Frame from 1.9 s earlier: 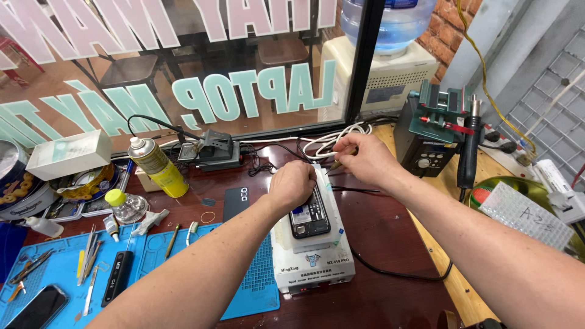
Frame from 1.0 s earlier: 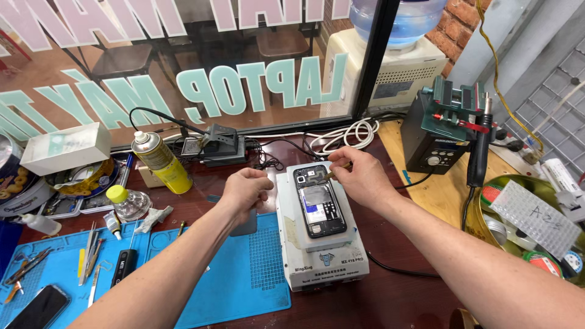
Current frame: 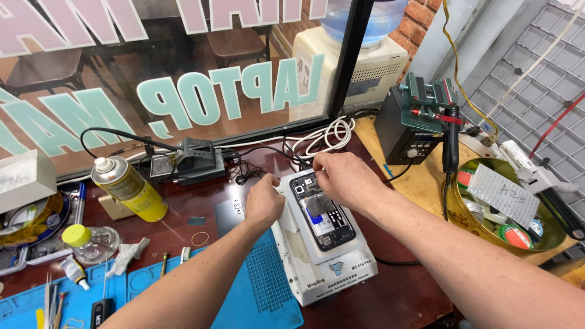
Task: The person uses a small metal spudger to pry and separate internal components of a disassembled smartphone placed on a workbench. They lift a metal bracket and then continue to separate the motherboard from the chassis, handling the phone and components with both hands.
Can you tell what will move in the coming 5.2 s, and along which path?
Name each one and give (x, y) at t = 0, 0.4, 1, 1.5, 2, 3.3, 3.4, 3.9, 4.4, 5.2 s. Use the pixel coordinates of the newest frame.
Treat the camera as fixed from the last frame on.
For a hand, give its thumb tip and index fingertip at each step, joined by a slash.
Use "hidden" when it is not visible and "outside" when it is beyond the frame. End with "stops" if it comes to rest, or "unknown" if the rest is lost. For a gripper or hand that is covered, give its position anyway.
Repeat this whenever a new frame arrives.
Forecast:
small brass screwdriver: (323, 182) (316, 184) (331, 179) (332, 175) hidden hidden hidden hidden (326, 174) (324, 166)
left hand: (279, 196)/(276, 183) (282, 197)/(277, 185) (276, 188)/(285, 175) (305, 198)/(315, 187) (303, 197)/(316, 185) (302, 202)/(315, 189) (302, 202)/(316, 188) (305, 200)/(315, 186) (310, 193)/(310, 185) (278, 194)/(274, 195)
right hand: (320, 173)/(317, 170) (324, 174)/(319, 169) (340, 174)/(329, 164) (337, 176)/(327, 165) (319, 177)/(320, 170) (316, 175)/(305, 169) (319, 170)/(304, 166) (323, 174)/(306, 168) (332, 166)/(322, 156) (326, 157)/(320, 149)

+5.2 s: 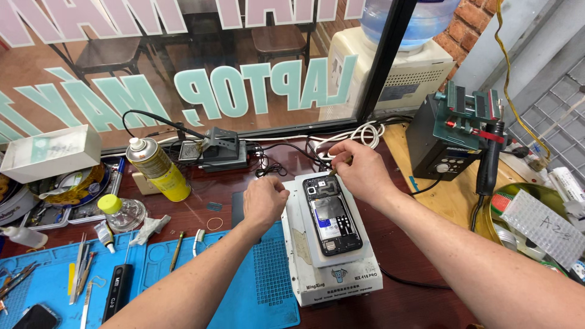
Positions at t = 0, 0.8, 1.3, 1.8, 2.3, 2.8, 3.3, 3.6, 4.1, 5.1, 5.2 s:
small brass screwdriver: (334, 171) (326, 167) (320, 164) (327, 170) (330, 168) (338, 164) (340, 167) (335, 170) hidden hidden hidden
left hand: (286, 193)/(283, 193) (292, 199)/(290, 196) (294, 198)/(288, 196) (299, 175)/(298, 174) (314, 183)/(321, 178) (307, 173)/(305, 173) (278, 190)/(283, 178) (286, 193)/(289, 179) (290, 196)/(290, 179) (308, 173)/(309, 167) (318, 176)/(317, 167)
right hand: (337, 162)/(332, 153) (321, 155)/(320, 155) (321, 160)/(310, 158) (326, 156)/(318, 154) (337, 160)/(322, 153) (346, 159)/(337, 150) (345, 156)/(340, 152) (335, 158)/(334, 154) (336, 160)/(322, 151) stops

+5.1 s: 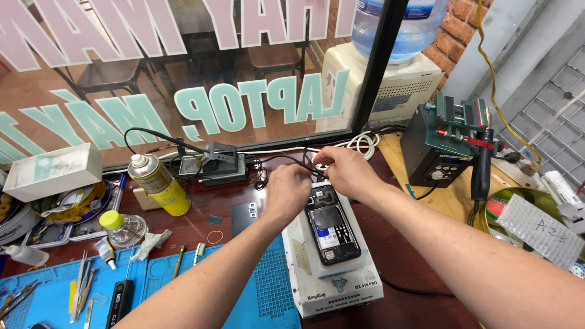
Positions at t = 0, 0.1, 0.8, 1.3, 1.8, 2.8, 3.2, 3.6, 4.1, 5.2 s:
small brass screwdriver: hidden hidden (335, 172) (336, 177) (339, 176) (337, 175) (321, 178) (320, 178) (308, 178) hidden
left hand: (304, 182)/(305, 175) (314, 184)/(313, 176) (320, 193)/(319, 181) (318, 190)/(321, 181) (317, 191)/(321, 183) (291, 176)/(291, 175) (283, 204)/(278, 204) (286, 209)/(282, 208) (292, 209)/(289, 208) (296, 187)/(305, 184)
right hand: (328, 166)/(314, 160) (328, 167)/(318, 162) (340, 171)/(325, 161) (342, 171)/(333, 162) (343, 168)/(336, 160) (339, 167)/(334, 159) (324, 170)/(317, 162) (322, 171)/(315, 162) (304, 165)/(301, 163) (309, 170)/(300, 165)

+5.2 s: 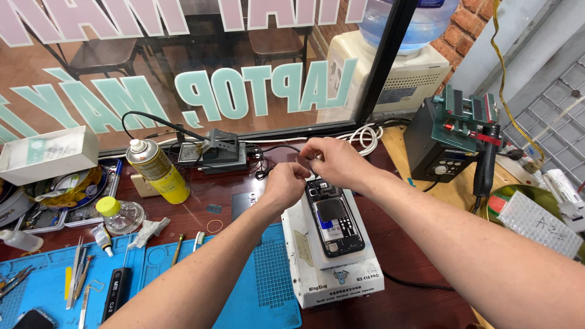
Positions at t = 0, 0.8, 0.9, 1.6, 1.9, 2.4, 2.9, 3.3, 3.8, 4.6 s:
small brass screwdriver: hidden (316, 166) (317, 165) (323, 182) (322, 181) (319, 183) hidden hidden hidden hidden
left hand: (299, 178)/(308, 175) (302, 181)/(306, 176) (305, 182)/(306, 177) (289, 195)/(288, 194) (290, 199)/(290, 198) (294, 201)/(290, 198) (293, 201)/(291, 200) (292, 193)/(287, 194) (305, 197)/(300, 194) (296, 201)/(303, 196)
right hand: (314, 161)/(305, 155) (320, 158)/(306, 152) (321, 157)/(308, 151) (325, 179)/(312, 170) (324, 178)/(313, 169) (322, 178)/(310, 168) (299, 187)/(291, 183) (302, 184)/(292, 177) (307, 183)/(292, 175) (310, 181)/(293, 177)

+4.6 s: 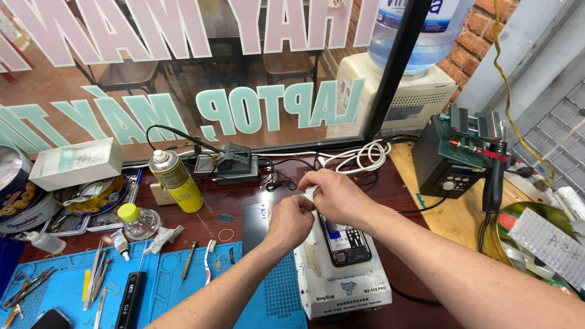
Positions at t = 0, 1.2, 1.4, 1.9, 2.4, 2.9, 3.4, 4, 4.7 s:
small brass screwdriver: hidden (343, 183) (354, 182) hidden hidden hidden hidden hidden (369, 220)
left hand: (305, 212)/(312, 208) (295, 212)/(297, 209) (298, 211)/(301, 207) (305, 209)/(303, 205) (303, 202)/(300, 196) (324, 222)/(308, 194) (323, 223)/(308, 195) stops
right hand: (319, 192)/(302, 189) (342, 175)/(337, 169) (359, 171)/(356, 157) (374, 181)/(360, 166) (344, 207)/(338, 187) (344, 208)/(335, 190) (350, 208)/(337, 194) (353, 213)/(336, 191) (340, 189)/(336, 186)

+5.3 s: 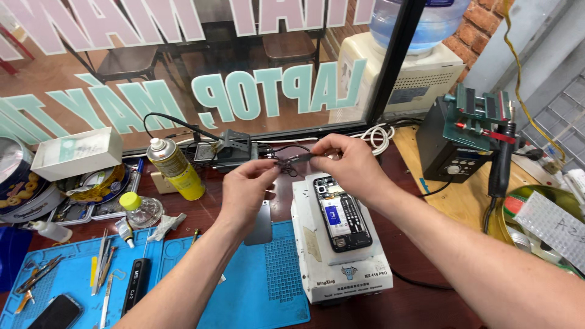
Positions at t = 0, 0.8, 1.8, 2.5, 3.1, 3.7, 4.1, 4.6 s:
small brass screwdriver: hidden hidden (328, 204) (315, 171) (371, 180) (351, 177) (346, 175) (340, 173)
black motherboard cover bracket with gray foil flap: (294, 160) (284, 153) (260, 177) (218, 202) stops
left hand: (275, 168)/(278, 164) (263, 164)/(267, 159) (256, 187)/(255, 187) (212, 204)/(213, 207) (279, 193)/(281, 194) (330, 217)/(312, 206) stops
right hand: (310, 162)/(310, 155) (297, 161)/(294, 167) (316, 157)/(307, 159) (320, 162)/(323, 156) (377, 169)/(383, 155) (342, 188)/(340, 168) (335, 194)/(324, 171) (337, 188)/(331, 169)

